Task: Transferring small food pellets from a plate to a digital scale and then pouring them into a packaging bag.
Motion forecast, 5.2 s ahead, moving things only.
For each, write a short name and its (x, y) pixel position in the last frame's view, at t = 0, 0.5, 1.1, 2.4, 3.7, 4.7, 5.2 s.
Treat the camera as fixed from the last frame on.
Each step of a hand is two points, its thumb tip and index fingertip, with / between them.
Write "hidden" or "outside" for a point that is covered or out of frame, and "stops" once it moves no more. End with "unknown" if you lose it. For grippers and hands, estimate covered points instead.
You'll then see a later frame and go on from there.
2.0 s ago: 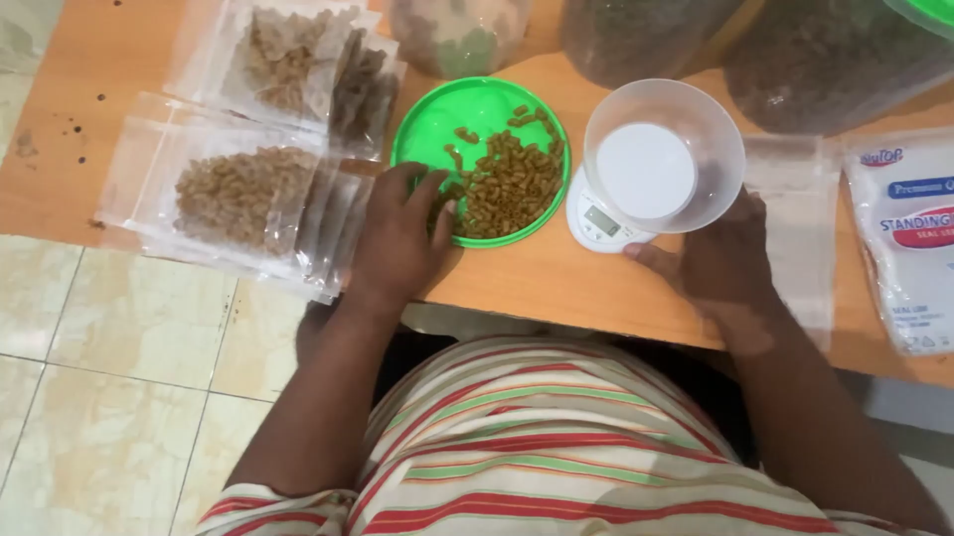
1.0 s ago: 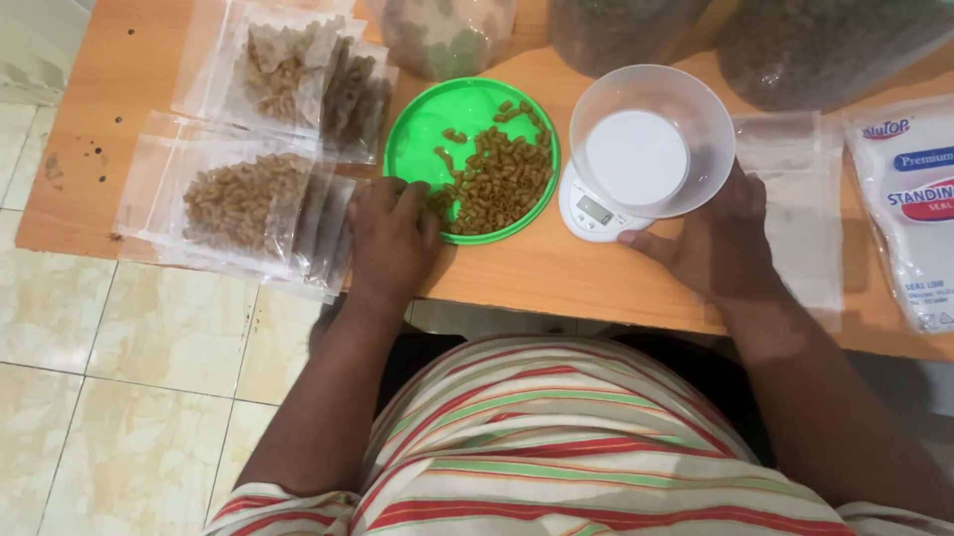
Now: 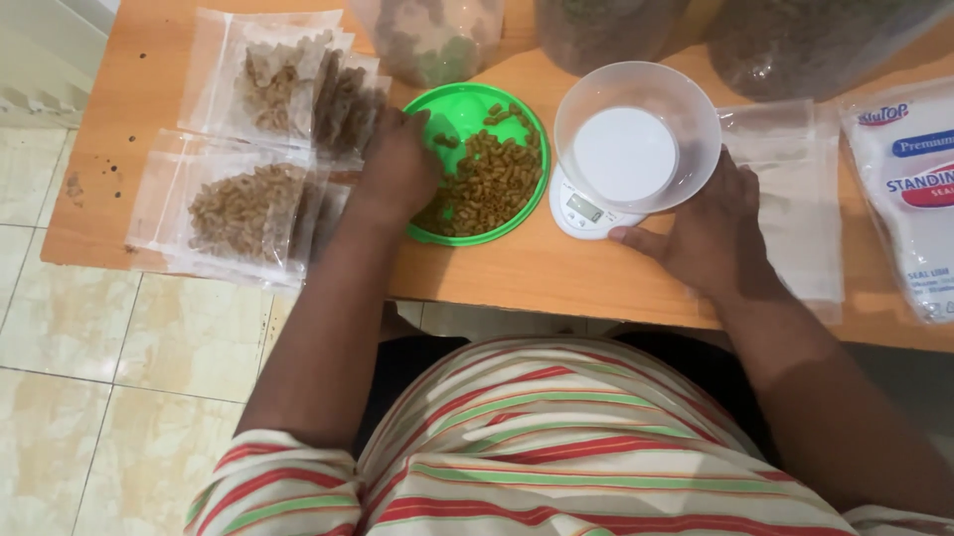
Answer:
left hand: (420, 153)/(425, 120) (463, 155)/(472, 136) (498, 183)/(504, 169) (419, 201)/(435, 174) (592, 154)/(613, 139) (466, 210)/(480, 193) (466, 199)/(470, 200)
right hand: (612, 233)/(676, 153) (610, 231)/(677, 154) (614, 230)/(671, 156) (619, 239)/(675, 137) (613, 240)/(676, 141) (618, 237)/(677, 134) (613, 238)/(670, 142)

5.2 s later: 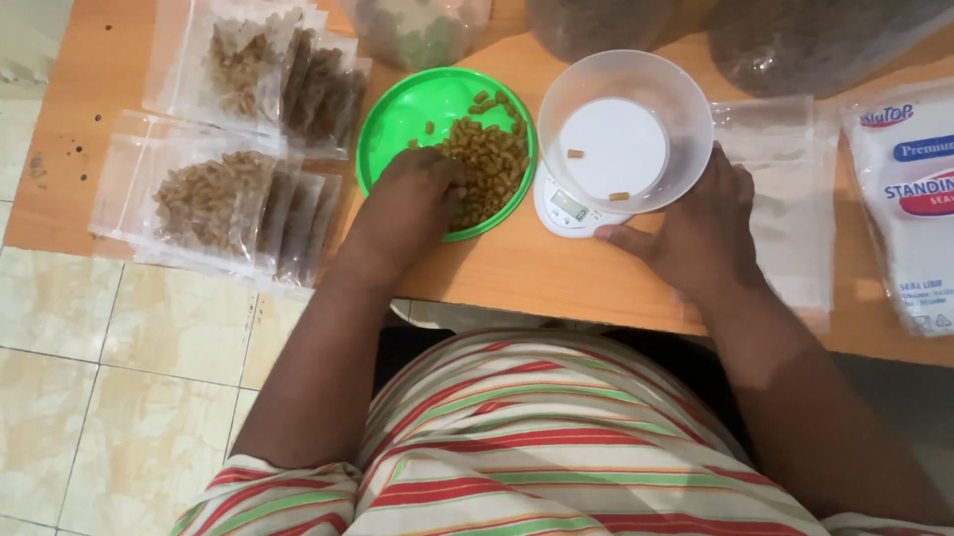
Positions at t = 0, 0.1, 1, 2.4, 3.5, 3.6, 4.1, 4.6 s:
left hand: (450, 192)/(454, 193) (454, 175)/(454, 187) (456, 140)/(442, 155) (449, 195)/(447, 184) (434, 157)/(444, 135) (410, 192)/(420, 156) (412, 208)/(451, 172) (461, 210)/(468, 166)

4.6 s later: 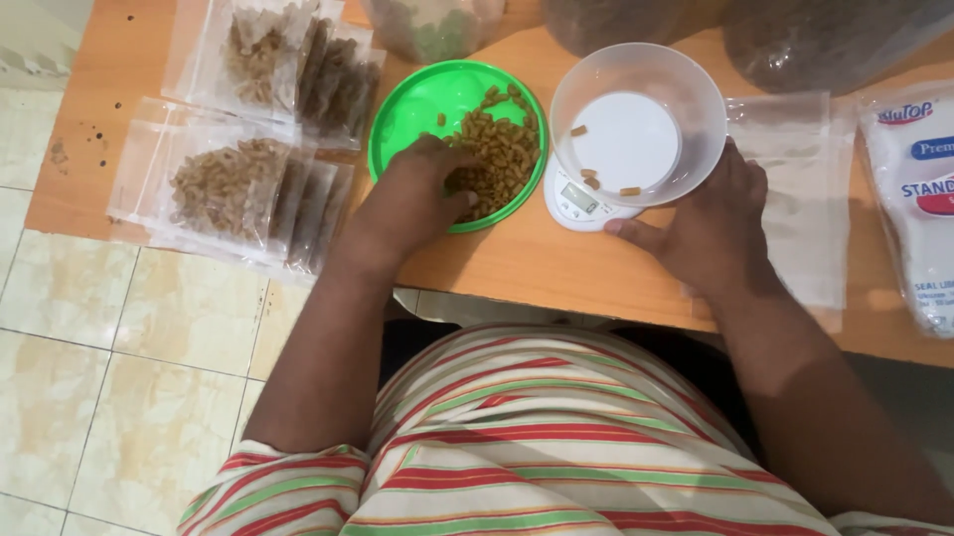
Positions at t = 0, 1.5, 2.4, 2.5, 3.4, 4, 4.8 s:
left hand: (471, 203)/(480, 159) (517, 127)/(543, 127) (412, 164)/(426, 147) (418, 163)/(432, 145) (452, 176)/(452, 171) (468, 140)/(462, 143) (443, 126)/(457, 108)

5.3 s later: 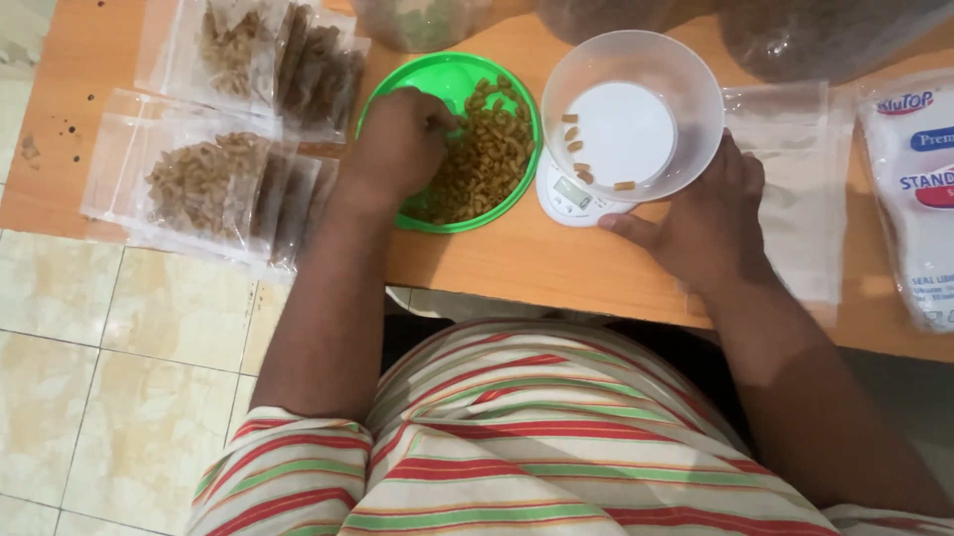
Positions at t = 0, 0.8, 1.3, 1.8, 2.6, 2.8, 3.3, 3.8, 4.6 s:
clear plastic weighing bowl: (630, 119) (630, 119) (630, 119) (630, 119) (630, 119) (630, 119) (630, 119) (630, 119) (512, 77)
left hand: (424, 136)/(453, 125) (434, 142)/(470, 130) (467, 149)/(485, 135) (511, 120)/(517, 121) (408, 154)/(437, 132) (411, 147)/(435, 131) (412, 154)/(436, 133) (403, 153)/(429, 129) (398, 142)/(418, 125)
right hand: (606, 227)/(673, 124) (603, 225)/(674, 126) (603, 224)/(669, 128) (602, 229)/(676, 127) (602, 228)/(677, 126) (604, 226)/(674, 123) (613, 225)/(670, 122) (768, 123)/(745, 113) (577, 126)/(577, 41)

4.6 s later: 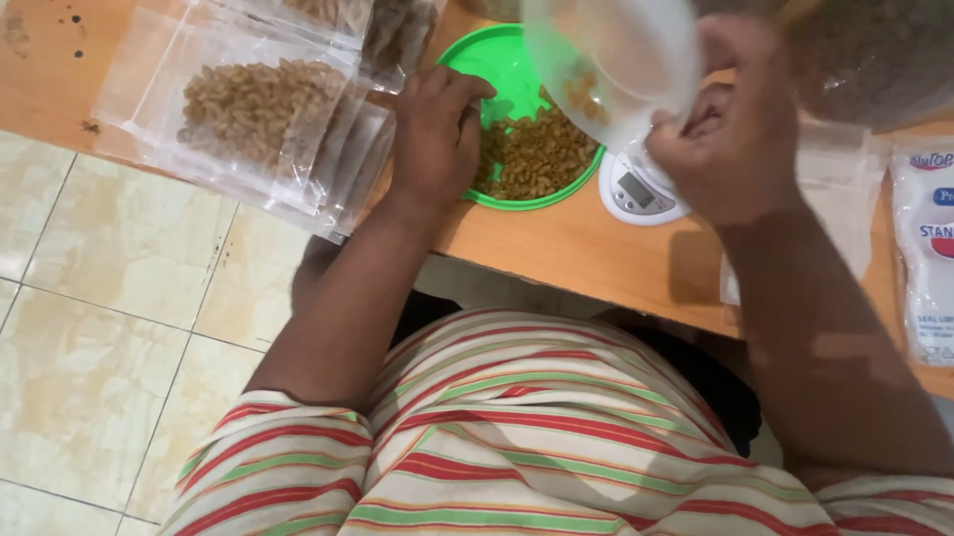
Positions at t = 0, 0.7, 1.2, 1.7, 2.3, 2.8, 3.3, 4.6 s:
clear plastic weighing bowl: (614, 60) (752, 93) (738, 114) (713, 130) stops
left hand: (465, 106)/(491, 92) (472, 112)/(494, 95) (477, 108)/(493, 101) (477, 105)/(492, 101) (478, 105)/(493, 100) (476, 106)/(491, 100) (475, 105)/(493, 101) (534, 116)/(506, 114)
right hand: (669, 121)/(702, 36) (807, 91)/(798, 87) (811, 106)/(783, 107) (785, 112)/(777, 110) (841, 85)/(796, 108) (782, 125)/(779, 126) (776, 123)/(772, 125) (767, 129)/(754, 128)

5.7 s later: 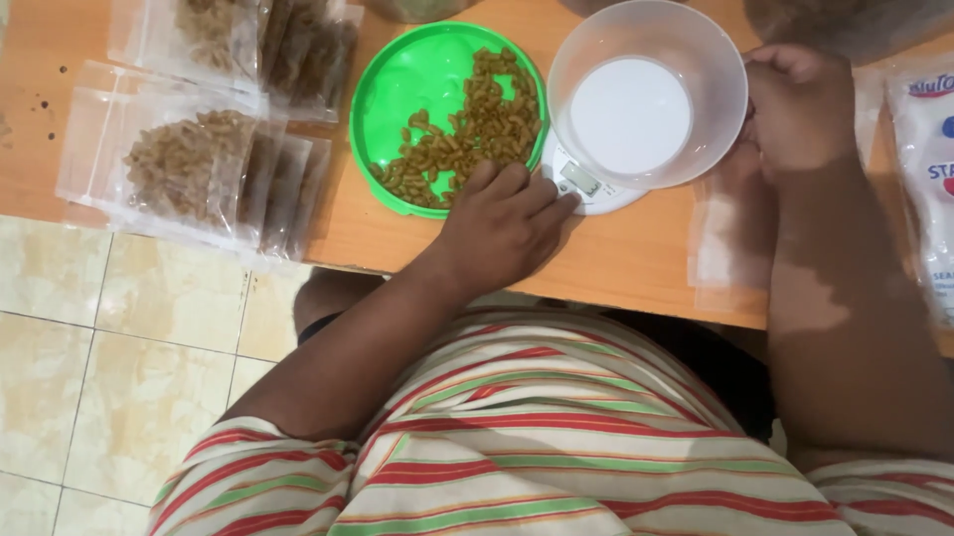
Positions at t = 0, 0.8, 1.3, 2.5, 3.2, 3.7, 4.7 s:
left hand: (577, 209)/(564, 202) (436, 151)/(425, 111) (432, 145)/(457, 127) (555, 38)/(541, 50) (422, 100)/(407, 91) (428, 114)/(410, 96) (442, 141)/(440, 123)
right hand: (740, 82)/(728, 75) (738, 78)/(727, 68) (728, 80)/(719, 86) stops

